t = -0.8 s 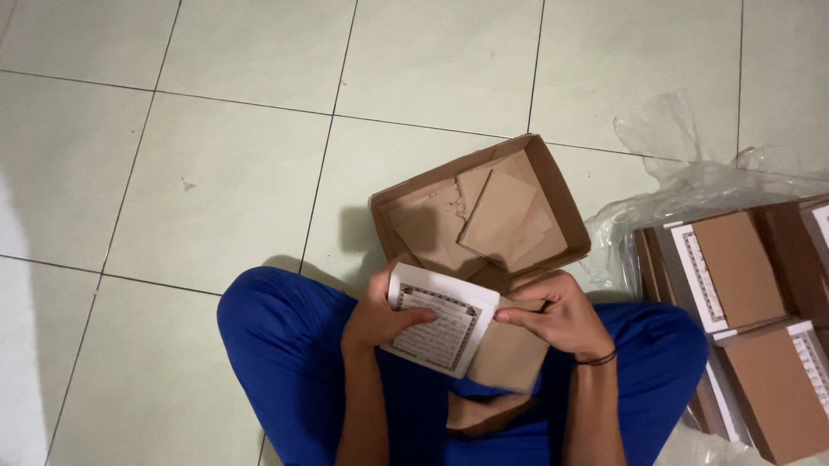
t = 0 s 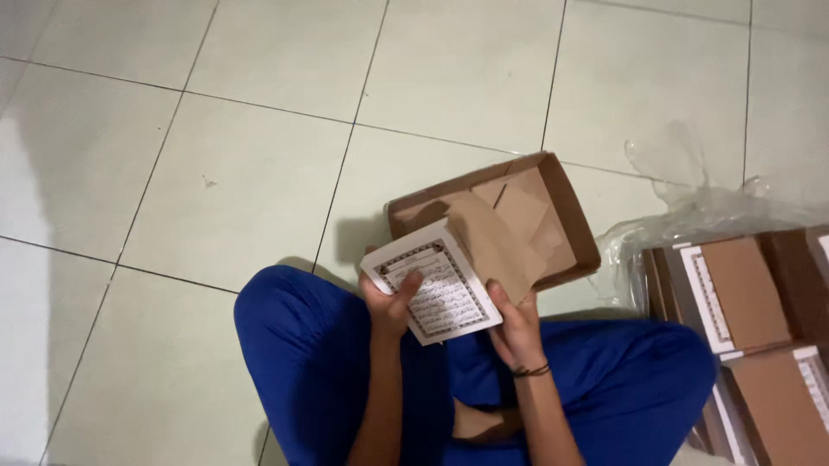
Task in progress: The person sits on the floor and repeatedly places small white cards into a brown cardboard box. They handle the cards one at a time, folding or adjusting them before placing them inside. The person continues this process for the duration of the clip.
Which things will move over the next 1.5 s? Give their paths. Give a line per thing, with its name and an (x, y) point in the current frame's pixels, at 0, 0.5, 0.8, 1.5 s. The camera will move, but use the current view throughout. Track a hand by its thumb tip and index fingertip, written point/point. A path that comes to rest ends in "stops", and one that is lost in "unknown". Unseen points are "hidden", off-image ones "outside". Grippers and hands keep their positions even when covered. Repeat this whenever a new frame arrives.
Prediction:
white printed booklet with brown paper cover: (434, 282) (445, 297) (473, 301) (454, 272)
left hand: (420, 287)/(389, 263) (434, 301)/(399, 266) (477, 327)/(472, 312) (441, 268)/(438, 253)
right hand: (498, 288)/(498, 276) (509, 293)/(506, 294) (534, 285)/(499, 284) (577, 279)/(565, 277)

